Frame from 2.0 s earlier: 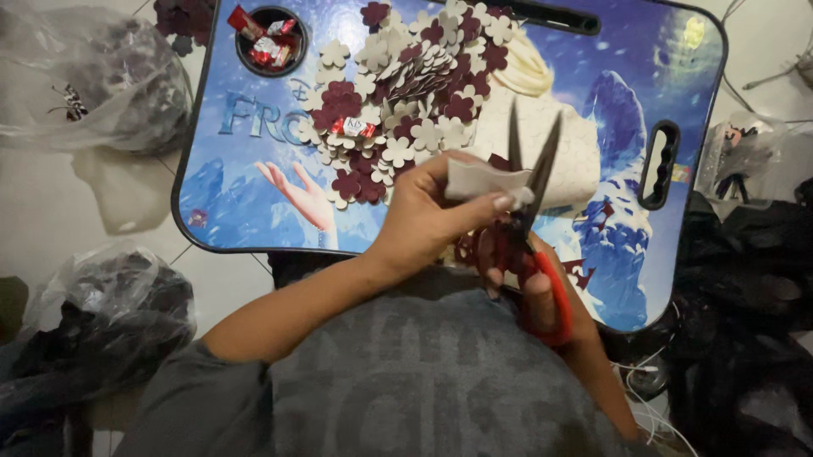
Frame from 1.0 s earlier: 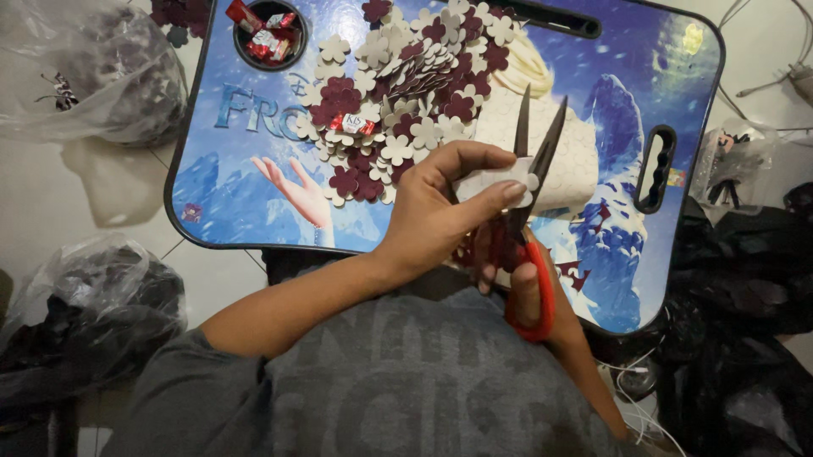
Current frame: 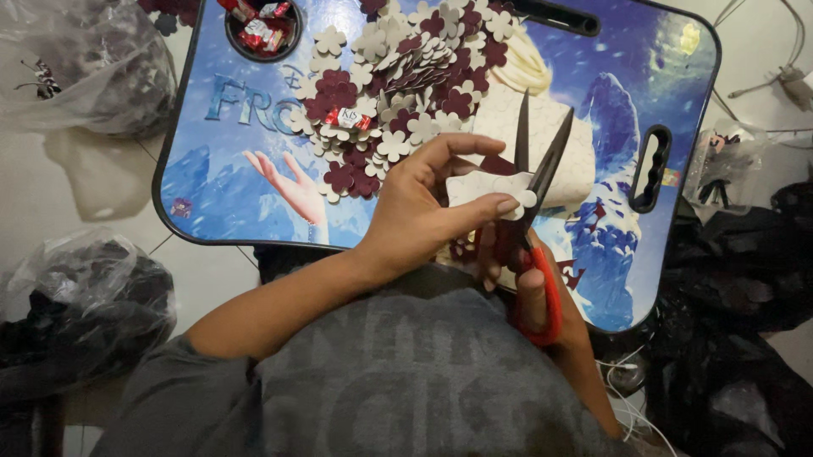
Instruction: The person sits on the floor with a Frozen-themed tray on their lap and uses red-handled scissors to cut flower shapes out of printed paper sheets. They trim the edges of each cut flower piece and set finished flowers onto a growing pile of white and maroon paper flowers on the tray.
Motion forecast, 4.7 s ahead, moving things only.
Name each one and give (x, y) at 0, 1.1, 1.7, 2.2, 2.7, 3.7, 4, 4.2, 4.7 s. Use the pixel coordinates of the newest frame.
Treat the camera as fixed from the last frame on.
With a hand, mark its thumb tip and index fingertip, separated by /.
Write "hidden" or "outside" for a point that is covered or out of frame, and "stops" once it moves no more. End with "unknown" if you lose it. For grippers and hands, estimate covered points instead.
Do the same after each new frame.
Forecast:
white paper flower piece: (493, 189) (473, 173) (457, 160) (477, 162) (483, 160) (503, 141) (514, 153) stops
left hand: (507, 203)/(501, 149) (475, 181)/(462, 112) (467, 163)/(447, 103) (488, 192)/(472, 118) (488, 192)/(468, 112) (487, 175)/(467, 106) (493, 184)/(486, 126) (494, 182)/(484, 123) (490, 180)/(476, 108)
right hand: (547, 284)/(481, 224) (546, 288)/(498, 279) (535, 288)/(500, 285) (521, 279)/(483, 252) (530, 285)/(487, 266) (525, 276)/(485, 257) (527, 276)/(475, 227) (537, 273)/(475, 233) (530, 285)/(486, 266)

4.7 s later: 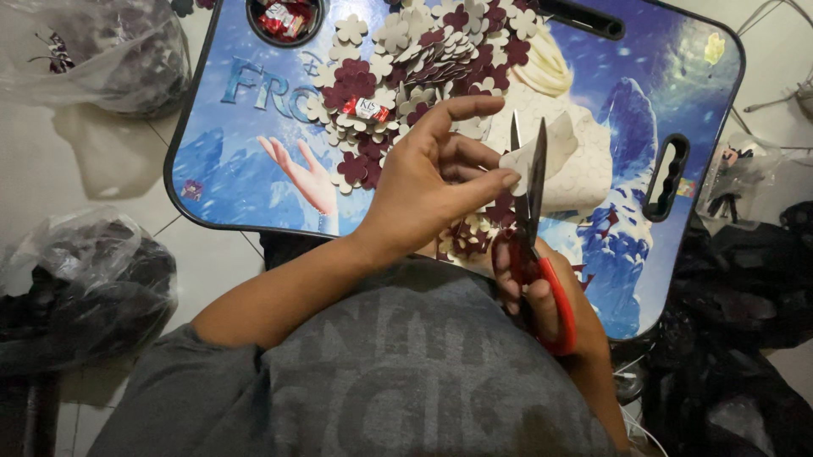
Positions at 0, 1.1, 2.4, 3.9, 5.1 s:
white paper flower piece: (533, 157) (529, 158) (510, 159) (504, 165) (527, 175)
left hand: (509, 180)/(498, 106) (514, 192)/(508, 140) (516, 187)/(514, 159) (492, 175)/(489, 130) (504, 200)/(492, 131)
right hand: (545, 288)/(497, 267) (553, 282)/(485, 225) (541, 277)/(494, 248) (552, 289)/(506, 279) (550, 288)/(490, 251)

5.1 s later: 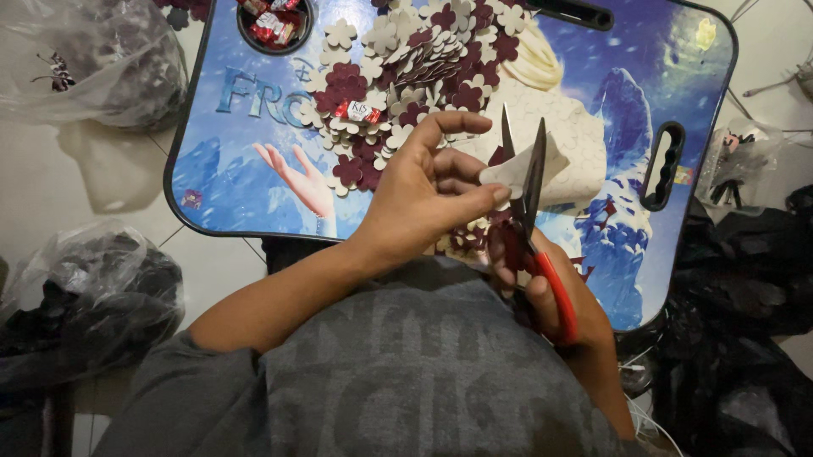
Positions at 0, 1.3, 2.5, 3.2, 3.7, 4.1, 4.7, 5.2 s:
white paper flower piece: (521, 169) (504, 174) (497, 175) (516, 166) (515, 168) (520, 185) (512, 188) (502, 184)
left hand: (498, 195)/(483, 127) (497, 190)/(482, 119) (488, 184)/(474, 111) (504, 189)/(497, 189) (503, 183)/(500, 170) (513, 194)/(510, 166) (504, 192)/(513, 162) (494, 182)/(497, 155)
right hand: (546, 281)/(488, 247) (533, 278)/(489, 251) (530, 281)/(497, 263) (540, 273)/(485, 244) (534, 271)/(489, 249) (541, 278)/(485, 201) (544, 274)/(487, 247) (542, 276)/(493, 257)

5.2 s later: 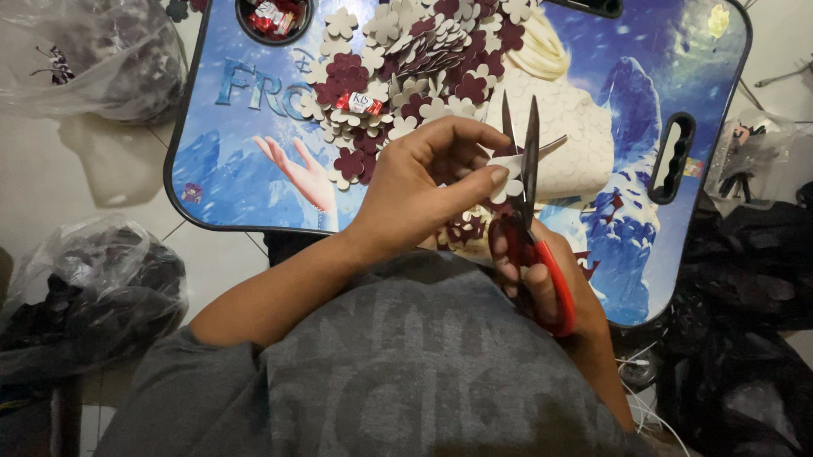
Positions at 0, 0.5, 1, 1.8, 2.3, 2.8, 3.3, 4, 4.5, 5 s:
white paper flower piece: (507, 178) (496, 170) (497, 157) (507, 166) (500, 161) (494, 153) (486, 147) (518, 174) (524, 174) (522, 184)
left hand: (498, 176)/(502, 148) (490, 161)/(489, 130) (489, 146)/(478, 100) (508, 183)/(498, 117) (498, 172)/(484, 102) (486, 154)/(470, 89) (478, 146)/(463, 83) (513, 188)/(508, 154) (520, 191)/(513, 172) (519, 185)/(518, 162)
right hand: (547, 272)/(497, 252) (549, 271)/(505, 263) (547, 271)/(506, 263) (542, 268)/(489, 227) (544, 275)/(501, 255) (532, 273)/(505, 262) (525, 272)/(507, 265) (552, 267)/(485, 232) (547, 264)/(485, 236) (541, 269)/(488, 202)

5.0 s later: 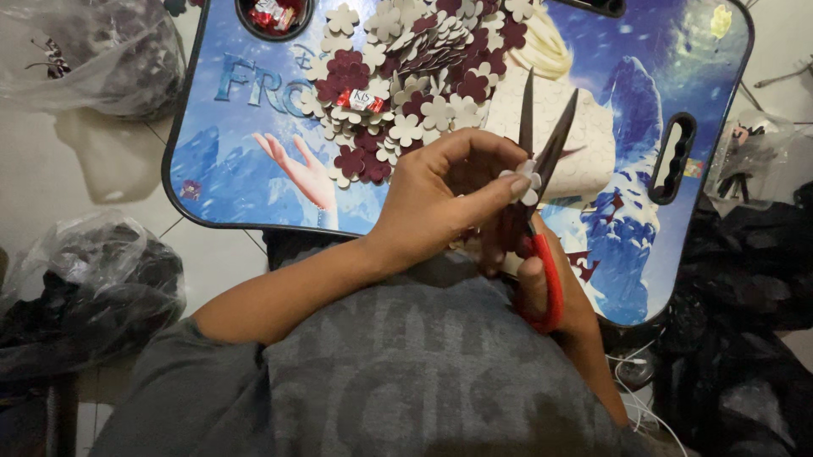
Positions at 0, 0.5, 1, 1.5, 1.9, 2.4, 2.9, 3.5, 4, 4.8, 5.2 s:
red-handled scissors: (526, 209) (524, 212) (525, 215) (522, 218) (518, 218) (548, 212) (575, 196) (574, 188) (583, 191) (596, 196) (607, 206)
white paper flower piece: (523, 182) (516, 183) (503, 180) (488, 175) (477, 162) hidden hidden hidden hidden hidden hidden
left hand: (520, 183)/(520, 159) (510, 187)/(514, 162) (495, 177)/(500, 150) (482, 167)/(478, 131) (478, 159)/(461, 141) (457, 125)/(437, 92) (485, 220)/(506, 182) (512, 205)/(530, 178) (453, 128)/(454, 88) (418, 103)/(418, 65) (382, 123)/(370, 91)
right hand: (543, 267)/(489, 200) (545, 266)/(489, 225) (545, 264)/(504, 254) (542, 265)/(512, 260) (536, 272)/(512, 262) (567, 247)/(529, 251) (624, 216)/(544, 230) (612, 205)/(540, 225) (608, 210)/(548, 229) (623, 225)/(559, 239) (634, 229)/(564, 248)

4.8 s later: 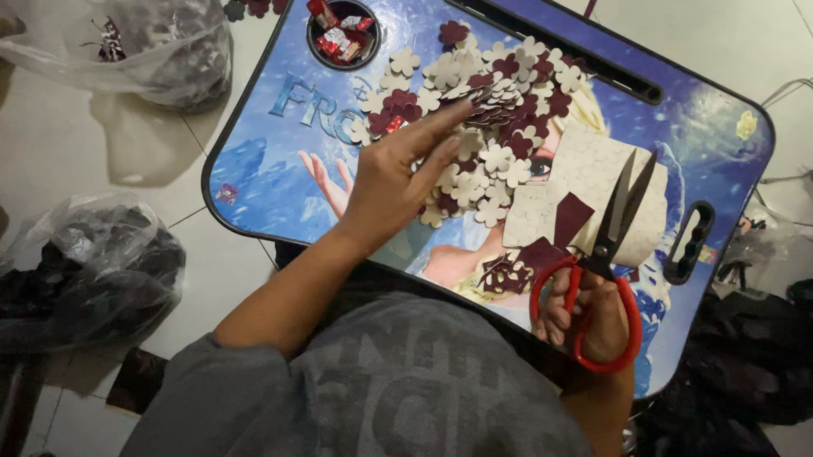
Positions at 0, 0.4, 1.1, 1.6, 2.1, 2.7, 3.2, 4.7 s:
red-handled scissors: (600, 256) (609, 268) (604, 269) (599, 270) (598, 270) (599, 266) (588, 273) (635, 274)
red and white KIS candy: (394, 124) (402, 142) (362, 117) (349, 100) (337, 84) stops
pile of white and maroon paper flowers: (470, 127) (470, 127) (470, 127) (470, 127) (470, 127) (470, 127) (445, 137) (421, 139)
left hand: (456, 148)/(463, 115) (417, 157)/(412, 128) (377, 118)/(375, 102) (404, 159)/(367, 71) (436, 240)/(428, 106) (614, 280)/(648, 276) (541, 136)/(565, 85) (525, 293)/(561, 279)
right hand: (621, 287)/(559, 290) (630, 293)/(563, 300) (625, 296)/(562, 299) (617, 298)/(557, 301) (617, 300)/(555, 301) (609, 302)/(554, 302) (597, 303)/(544, 303) (671, 300)/(591, 302)

